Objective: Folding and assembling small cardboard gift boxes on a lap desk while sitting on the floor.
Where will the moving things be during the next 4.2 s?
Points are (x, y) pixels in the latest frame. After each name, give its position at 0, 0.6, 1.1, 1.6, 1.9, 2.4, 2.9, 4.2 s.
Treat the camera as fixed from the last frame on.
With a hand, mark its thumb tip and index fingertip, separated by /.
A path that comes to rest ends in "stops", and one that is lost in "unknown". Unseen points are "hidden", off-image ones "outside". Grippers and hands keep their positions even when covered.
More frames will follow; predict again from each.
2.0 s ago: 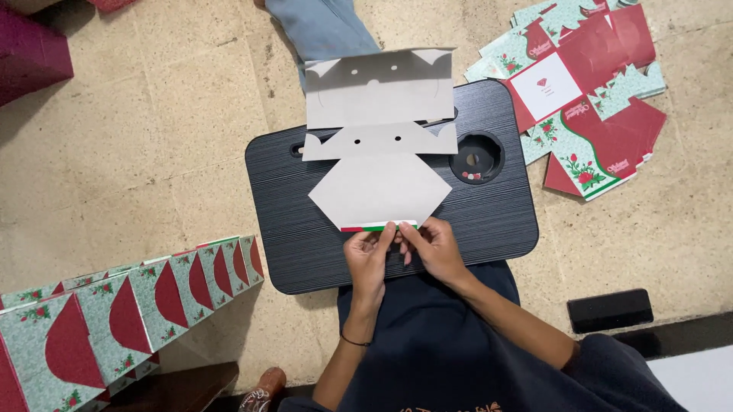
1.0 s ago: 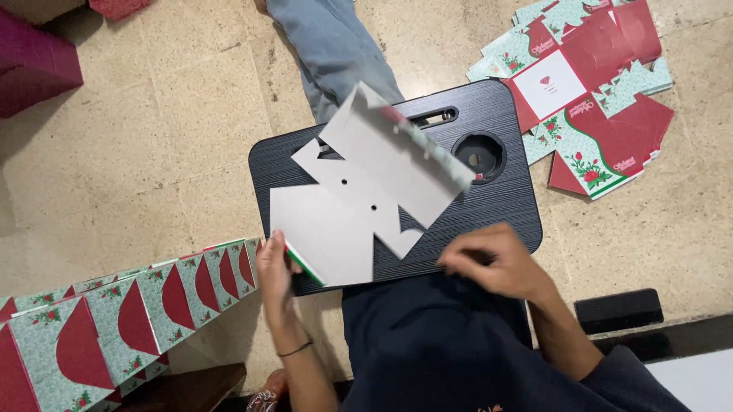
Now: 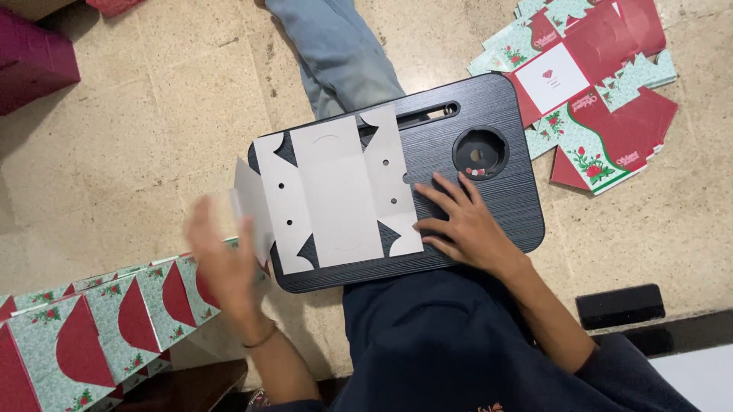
die-cut cardboard gift box blank: (314, 200) (320, 205) (325, 216) (324, 217) (322, 214) stops
left hand: (249, 218)/(213, 198) (360, 236)/(381, 218) (398, 272)/(396, 232) (411, 268)/(401, 237) (399, 225)/(394, 232) (386, 224)/(389, 219) (381, 224)/(388, 204) (388, 221)/(389, 206)
right hand: (423, 239)/(420, 228) (407, 231)/(397, 218) (427, 212)/(398, 193) (439, 217)/(408, 205) (418, 228)/(424, 226) (413, 213)/(415, 194) (409, 215)/(404, 197) (393, 231)/(404, 194)

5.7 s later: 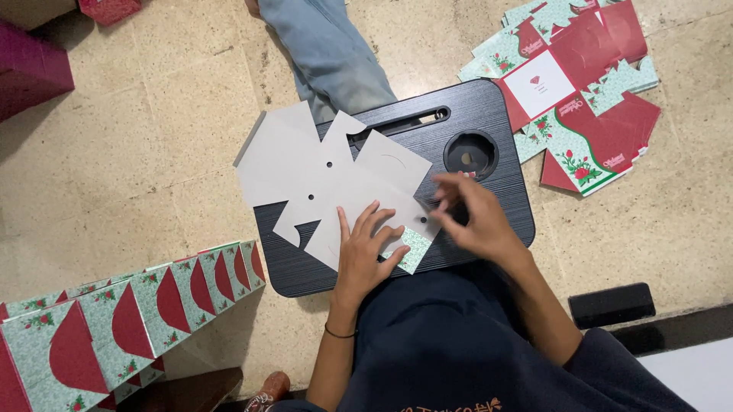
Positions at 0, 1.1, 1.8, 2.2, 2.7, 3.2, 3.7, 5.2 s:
die-cut cardboard gift box blank: (337, 192) (336, 193) (337, 193) (341, 204) (345, 207) (368, 200) (374, 203) (377, 188)
left hand: (410, 247)/(403, 231) (410, 246)/(419, 228) (410, 245)/(418, 226) (425, 218)/(423, 187) (427, 212)/(425, 181) (431, 275)/(427, 213) (430, 272)/(430, 224) (437, 261)/(431, 202)
right hand: (434, 217)/(432, 182) (412, 198)/(430, 201) (452, 222)/(467, 223) (449, 210)/(456, 204) (439, 218)/(453, 213) (469, 199)/(485, 195) (459, 228)/(449, 216) (452, 243)/(436, 211)

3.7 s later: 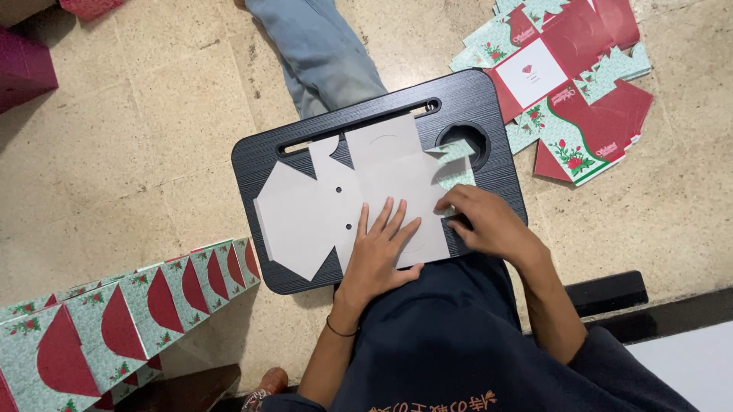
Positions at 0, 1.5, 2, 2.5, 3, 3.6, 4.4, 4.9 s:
die-cut cardboard gift box blank: (365, 199) (368, 184) (368, 185) (368, 188) (373, 183) (380, 181) (383, 185) (390, 179)
left hand: (424, 267)/(422, 218) (430, 255)/(423, 196) (425, 238)/(422, 217) (382, 212)/(367, 189) (399, 216)/(388, 196) (406, 216)/(396, 192) (349, 248)/(360, 227) (392, 271)/(378, 220)
right hand: (452, 223)/(441, 211) (445, 238)/(429, 206) (443, 244)/(433, 214) (436, 205)/(442, 189) (432, 198)/(443, 178) (418, 212)/(448, 171) (435, 210)/(425, 173) (402, 212)/(396, 195)

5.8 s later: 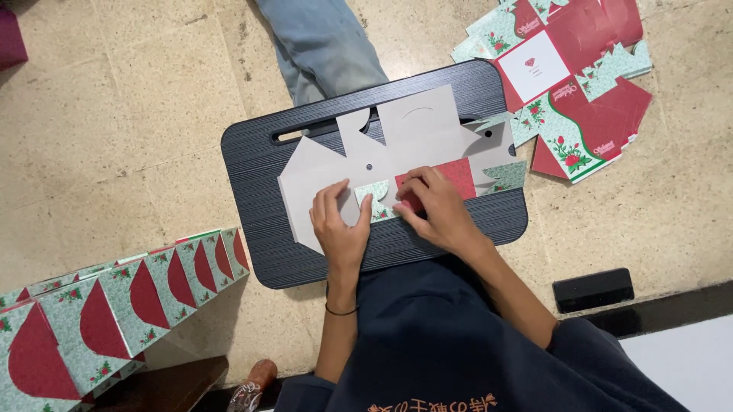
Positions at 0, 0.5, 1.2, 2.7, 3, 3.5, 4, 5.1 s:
die-cut cardboard gift box blank: (395, 168) (395, 168) (393, 166) (392, 166) (392, 166) (432, 161) stops
left hand: (371, 196)/(354, 186) (380, 216)/(361, 186) (380, 216)/(360, 184) (366, 210)/(365, 191) (366, 216)/(366, 188) (379, 219)/(382, 199) (327, 225)/(315, 194) (354, 209)/(316, 189)
right hand: (399, 206)/(401, 197) (393, 207)/(396, 201) (391, 208)/(391, 204) (374, 216)/(395, 202) (387, 218)/(399, 206) (409, 204)/(430, 200) (410, 204)/(428, 199) (390, 214)/(394, 205)

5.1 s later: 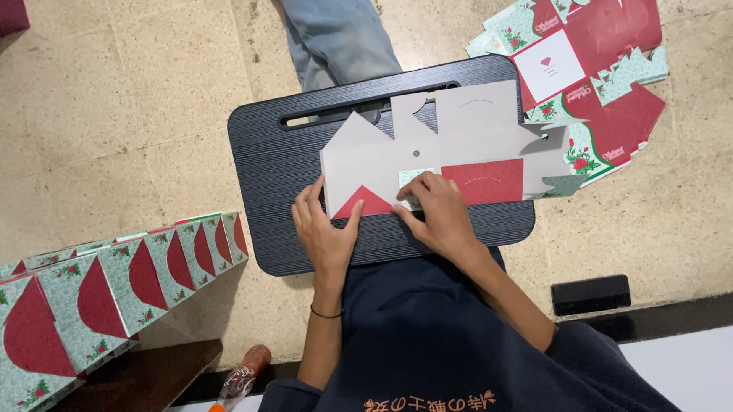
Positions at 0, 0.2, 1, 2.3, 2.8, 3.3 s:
die-cut cardboard gift box blank: (441, 156) (442, 155) (439, 157) (437, 158) (437, 158) (404, 186)
left hand: (362, 202)/(323, 179) (368, 201)/(317, 177) (339, 205)/(316, 180) (338, 203)/(316, 179) (338, 203)/(318, 180) (282, 207)/(278, 193)
right hand: (397, 209)/(401, 200) (383, 209)/(403, 201) (398, 242)/(397, 226) (454, 230)/(469, 234) (583, 366)/(615, 357) (554, 259)/(548, 230)

